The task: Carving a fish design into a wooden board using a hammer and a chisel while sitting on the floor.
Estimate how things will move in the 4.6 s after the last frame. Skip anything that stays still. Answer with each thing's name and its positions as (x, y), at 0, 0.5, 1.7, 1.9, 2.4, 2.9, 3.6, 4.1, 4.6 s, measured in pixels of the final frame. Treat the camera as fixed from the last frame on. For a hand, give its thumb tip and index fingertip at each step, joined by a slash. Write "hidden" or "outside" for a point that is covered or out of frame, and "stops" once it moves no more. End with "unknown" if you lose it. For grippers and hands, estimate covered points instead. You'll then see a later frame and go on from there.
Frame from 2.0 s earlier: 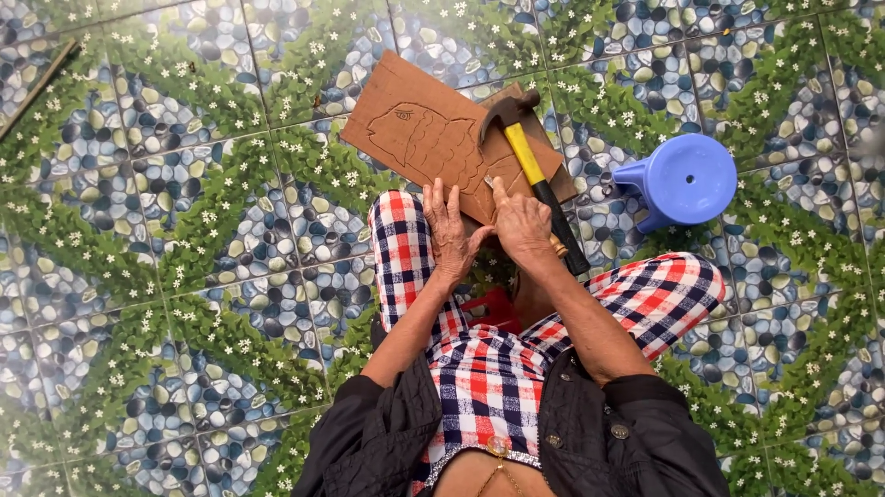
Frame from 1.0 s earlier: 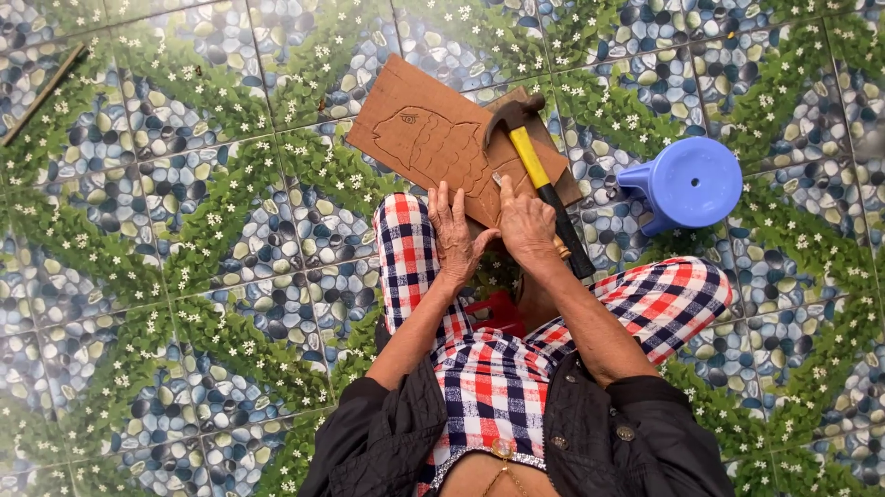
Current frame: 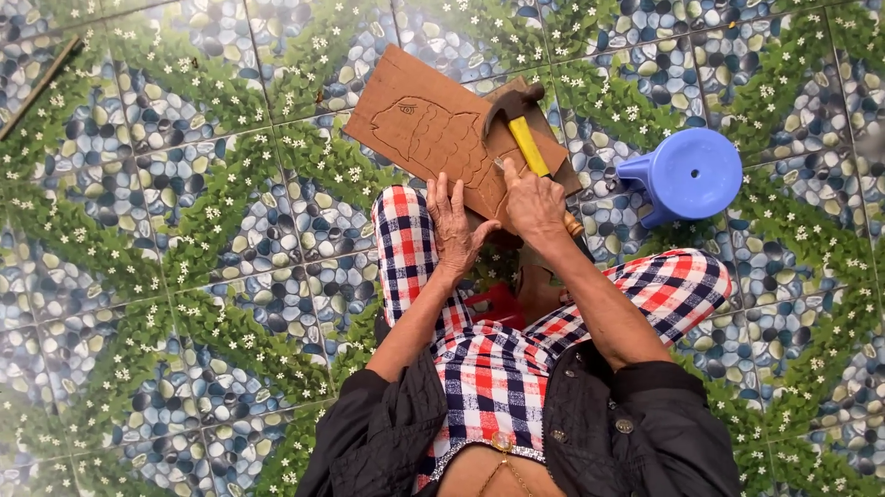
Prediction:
wooden-handled chisel: (538, 196) (530, 208) (528, 211) (529, 211) (527, 219) (539, 193) (535, 197) (533, 204) (530, 206)
right hand: (514, 192)/(508, 162) (501, 206)/(503, 172) (495, 215)/(500, 179) (491, 218)/(499, 178) (492, 225)/(497, 188) (515, 189)/(507, 162) (516, 188)/(507, 163) (515, 195)/(504, 171) (491, 218)/(504, 171)

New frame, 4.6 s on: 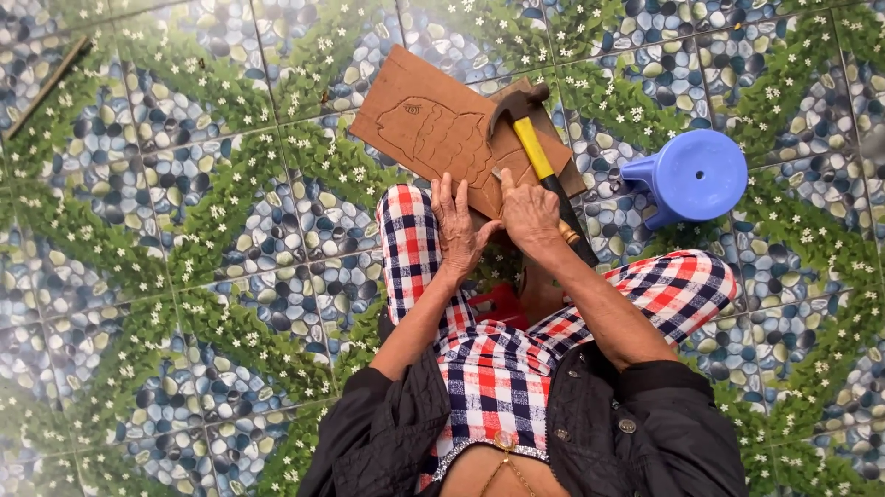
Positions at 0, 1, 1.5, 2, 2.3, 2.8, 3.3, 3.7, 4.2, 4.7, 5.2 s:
wooden-handled chisel: (534, 206) (535, 208) (534, 211) (538, 205) (533, 214) (503, 233) (426, 236) (419, 232) (524, 207) (522, 213) (518, 215)
left hand: (505, 223)/(465, 180) (506, 222)/(465, 179) (505, 220)/(466, 178) (505, 222)/(466, 179) (504, 221)/(466, 179) (501, 233)/(489, 215) (413, 206)/(428, 218) (398, 205)/(413, 208) (483, 203)/(456, 171) (494, 217)/(445, 171) (495, 215)/(445, 171)
right hand: (495, 218)/(508, 171) (500, 217)/(506, 181) (498, 217)/(505, 181) (513, 200)/(508, 174) (496, 219)/(504, 184) (501, 229)/(500, 201) (459, 221)/(486, 161) (456, 229)/(451, 208) (525, 221)/(526, 191) (525, 218)/(518, 192) (517, 224)/(510, 196)

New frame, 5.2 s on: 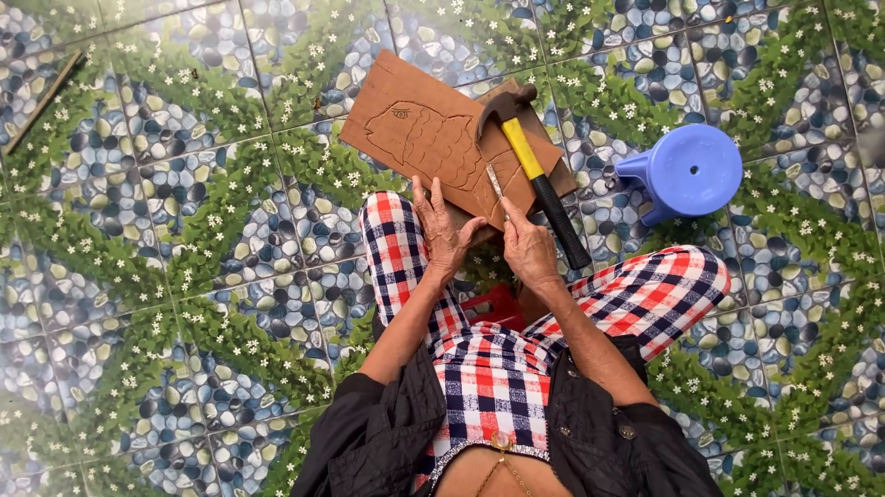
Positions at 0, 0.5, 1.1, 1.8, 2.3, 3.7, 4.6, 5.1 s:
wooden-handled chisel: (510, 217) (507, 221) (508, 224) (509, 216) (501, 236) (510, 217) (500, 240) (512, 213)
right hand: (510, 226)/(502, 198) (506, 229)/(497, 203) (509, 229)/(498, 205) (506, 224)/(500, 197) (495, 243)/(486, 219) (506, 224)/(500, 200) (496, 247)/(487, 223) (512, 217)/(504, 193)

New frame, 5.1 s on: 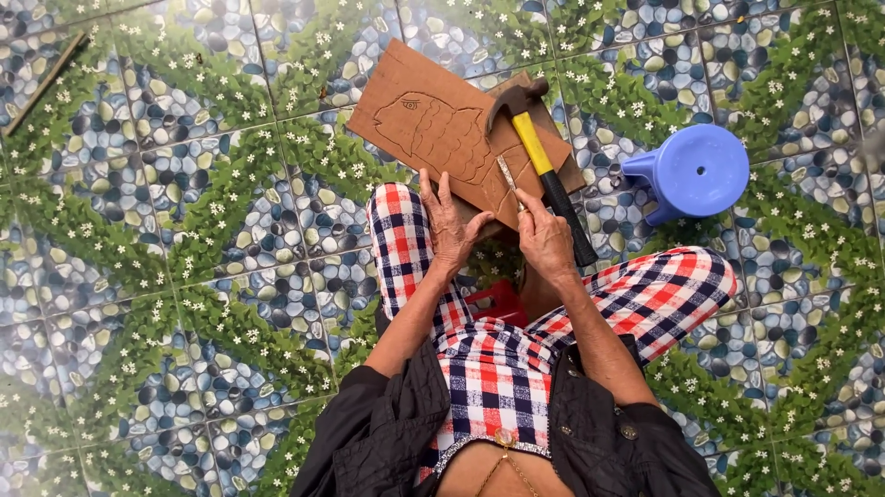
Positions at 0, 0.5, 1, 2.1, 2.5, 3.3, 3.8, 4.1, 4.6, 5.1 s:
wooden-handled chisel: (521, 207) (520, 211) (525, 206) (523, 207) (509, 232) (517, 217) (525, 207) stops
right hand: (521, 211)/(514, 186) (517, 215)/(511, 191) (525, 210)/(516, 185) (524, 208)/(515, 185) (507, 235)/(499, 212) (515, 223)/(508, 199) (528, 209)/(518, 190) (525, 209)/(516, 189) (523, 212)/(516, 189) (528, 216)/(518, 193)

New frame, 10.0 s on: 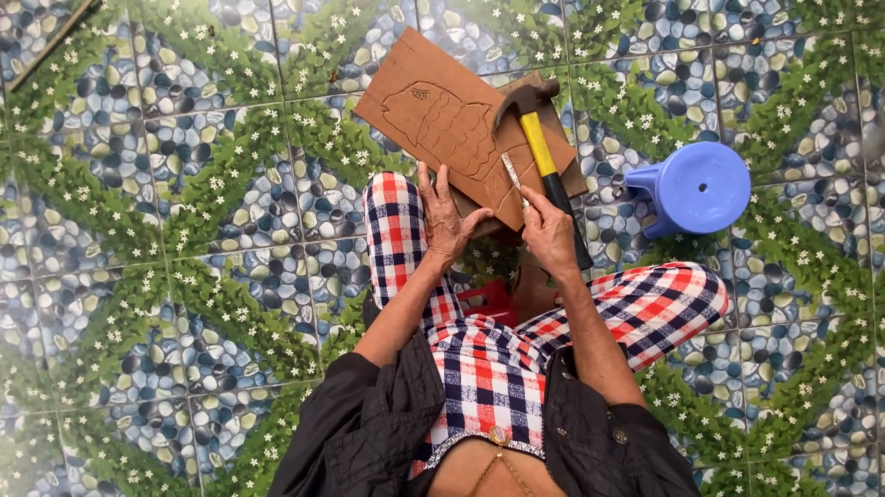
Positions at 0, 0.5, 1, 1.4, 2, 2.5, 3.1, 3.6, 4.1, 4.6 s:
wooden-handled chisel: (527, 204) (514, 224) (526, 203) (513, 225) (521, 208) (528, 208) (510, 225) (529, 200) (527, 203) (511, 228)
right hand: (528, 209)/(521, 188) (517, 228)/(507, 208) (529, 209)/(520, 187) (512, 232)/(502, 210) (520, 217)/(513, 193) (530, 217)/(522, 193) (510, 233)/(504, 208) (531, 208)/(524, 186) (529, 210)/(520, 189) (510, 232)/(503, 211)

